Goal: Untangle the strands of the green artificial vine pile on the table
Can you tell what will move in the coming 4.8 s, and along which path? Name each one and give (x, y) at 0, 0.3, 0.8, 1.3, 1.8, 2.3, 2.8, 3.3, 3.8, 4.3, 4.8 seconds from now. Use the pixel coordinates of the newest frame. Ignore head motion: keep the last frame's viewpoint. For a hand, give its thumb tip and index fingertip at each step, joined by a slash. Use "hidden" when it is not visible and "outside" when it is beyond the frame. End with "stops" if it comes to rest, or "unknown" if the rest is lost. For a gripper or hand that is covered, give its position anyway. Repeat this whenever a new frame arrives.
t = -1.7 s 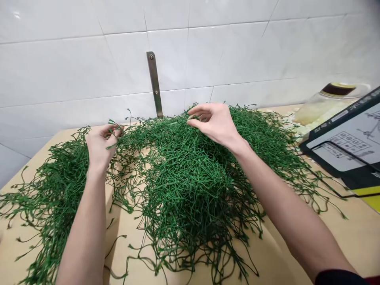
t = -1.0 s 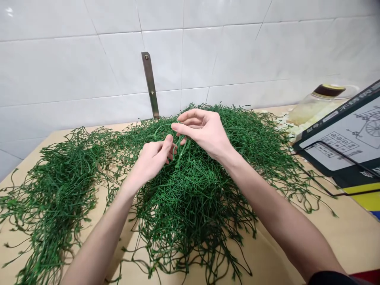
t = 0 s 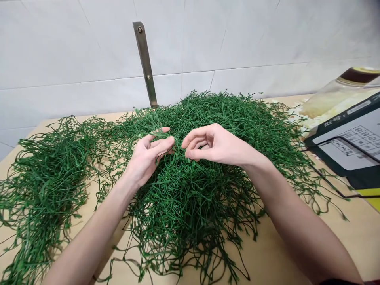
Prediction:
green artificial vine sprig: (163, 141) (162, 145) (164, 141) (170, 145) (172, 147) (174, 147) (170, 150) (166, 148) (168, 145) (167, 145) (170, 150)
left hand: (174, 136)/(169, 130) (176, 139)/(162, 132) (182, 149)/(161, 129) (186, 157)/(170, 140) (186, 159)/(171, 144) (187, 155)/(169, 151) (184, 158)/(170, 157) (159, 125)/(163, 142) (167, 132)/(164, 146) (164, 130)/(165, 138) (178, 145)/(169, 143)
right hand: (189, 159)/(183, 153) (176, 157)/(184, 160) (180, 155)/(183, 161) (181, 156)/(187, 162) (180, 155)/(189, 159) (180, 163)/(190, 171) (169, 167)/(194, 162) (176, 146)/(184, 148) (169, 151)/(178, 153) (178, 146)/(176, 150) (179, 148)/(181, 154)

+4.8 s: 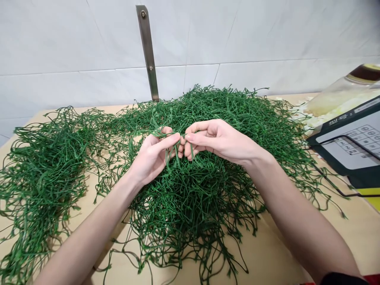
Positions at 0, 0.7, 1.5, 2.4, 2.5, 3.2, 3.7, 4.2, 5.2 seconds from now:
green artificial vine sprig: (173, 142) (170, 145) (163, 137) (163, 132) (163, 133) (166, 138) (167, 141) stops
left hand: (183, 137)/(173, 135) (189, 148)/(173, 146) (164, 119)/(164, 126) (181, 136)/(170, 132) (182, 137)/(170, 131) (185, 152)/(172, 134) (184, 155)/(172, 147) (191, 155)/(166, 150) (185, 142)/(176, 145)
right hand: (184, 140)/(185, 147) (175, 165)/(202, 160) (183, 131)/(188, 143) (182, 141)/(179, 147) (182, 142)/(180, 147) (181, 152)/(181, 157) (181, 150)/(183, 158) (167, 165)/(194, 155) (178, 155)/(194, 164)

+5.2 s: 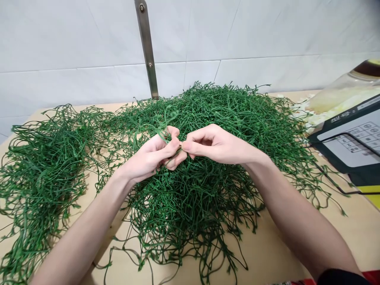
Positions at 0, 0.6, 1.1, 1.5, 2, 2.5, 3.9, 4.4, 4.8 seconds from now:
green artificial vine sprig: (169, 138) (169, 138) (171, 145) (152, 131) (158, 130) (156, 129) (150, 122) (157, 126) (163, 128)
left hand: (185, 139)/(176, 143) (187, 147)/(174, 143) (197, 171)/(168, 145) (173, 126)/(154, 128) (173, 116)/(172, 133) (180, 134)/(174, 137) (172, 117)/(175, 124) (181, 128)/(187, 131) (186, 135)/(184, 131)
right hand: (178, 152)/(195, 162) (181, 147)/(189, 161) (171, 190)/(200, 154) (179, 134)/(213, 144) (170, 138)/(169, 145) (173, 139)/(178, 141) (179, 134)/(183, 145) (173, 139)/(177, 138) (178, 143)/(183, 144)

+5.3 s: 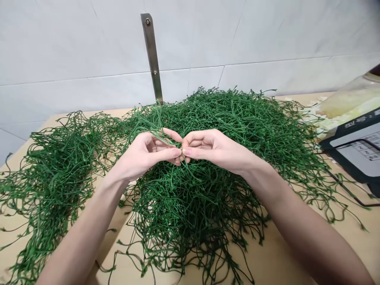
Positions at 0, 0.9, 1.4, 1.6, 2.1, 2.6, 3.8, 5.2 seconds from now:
green artificial vine sprig: (167, 140) (173, 143) (173, 140) (178, 143) (179, 139) (175, 137) (159, 129) (130, 115)
left hand: (184, 151)/(184, 150) (189, 150)/(181, 150) (184, 153)/(175, 138) (188, 163)/(177, 141) (181, 129)/(187, 135) (172, 126)/(182, 140) (161, 131)/(162, 122) (134, 113)/(126, 132)
right hand: (180, 158)/(184, 156) (190, 152)/(191, 163) (174, 162)/(203, 161) (172, 177)/(207, 155) (177, 165)/(218, 148) (187, 146)/(193, 163) (178, 147)/(181, 157) (182, 156)/(178, 164)

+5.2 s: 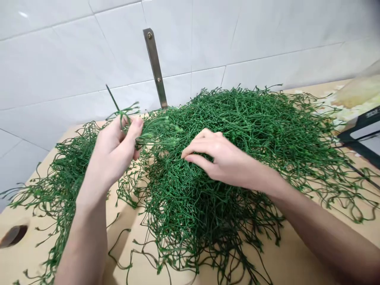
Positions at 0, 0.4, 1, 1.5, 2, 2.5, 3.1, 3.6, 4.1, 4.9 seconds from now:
green artificial vine sprig: (140, 123) (165, 144) (182, 158) (181, 170) (174, 175) stops
left hand: (144, 121)/(137, 138) (170, 136)/(162, 143) (183, 154)/(180, 153) (180, 166)/(176, 165) (174, 174)/(165, 170) (169, 175)/(163, 183) (176, 176)/(171, 176) (173, 178)/(174, 175) (176, 177)/(162, 180) (180, 176)/(171, 185)
right hand: (189, 157)/(186, 165) (204, 134)/(195, 137) (195, 147)/(188, 149) (200, 161)/(191, 167) (193, 165)/(195, 169) (173, 177)/(170, 170) (176, 170)/(187, 174) (178, 176)/(183, 184) (175, 178)/(181, 184) (180, 178)/(186, 184)

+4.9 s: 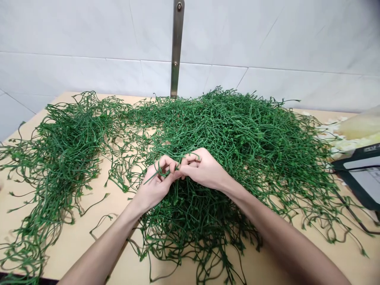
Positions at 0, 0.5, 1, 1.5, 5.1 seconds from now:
left hand: (183, 169)/(171, 175) (181, 167)/(174, 174) (177, 161)/(167, 165) (172, 158)/(176, 159) (176, 164)/(168, 160)
right hand: (181, 170)/(187, 178) (186, 167)/(186, 171) (189, 165)/(182, 169) (171, 166)/(177, 170) unknown

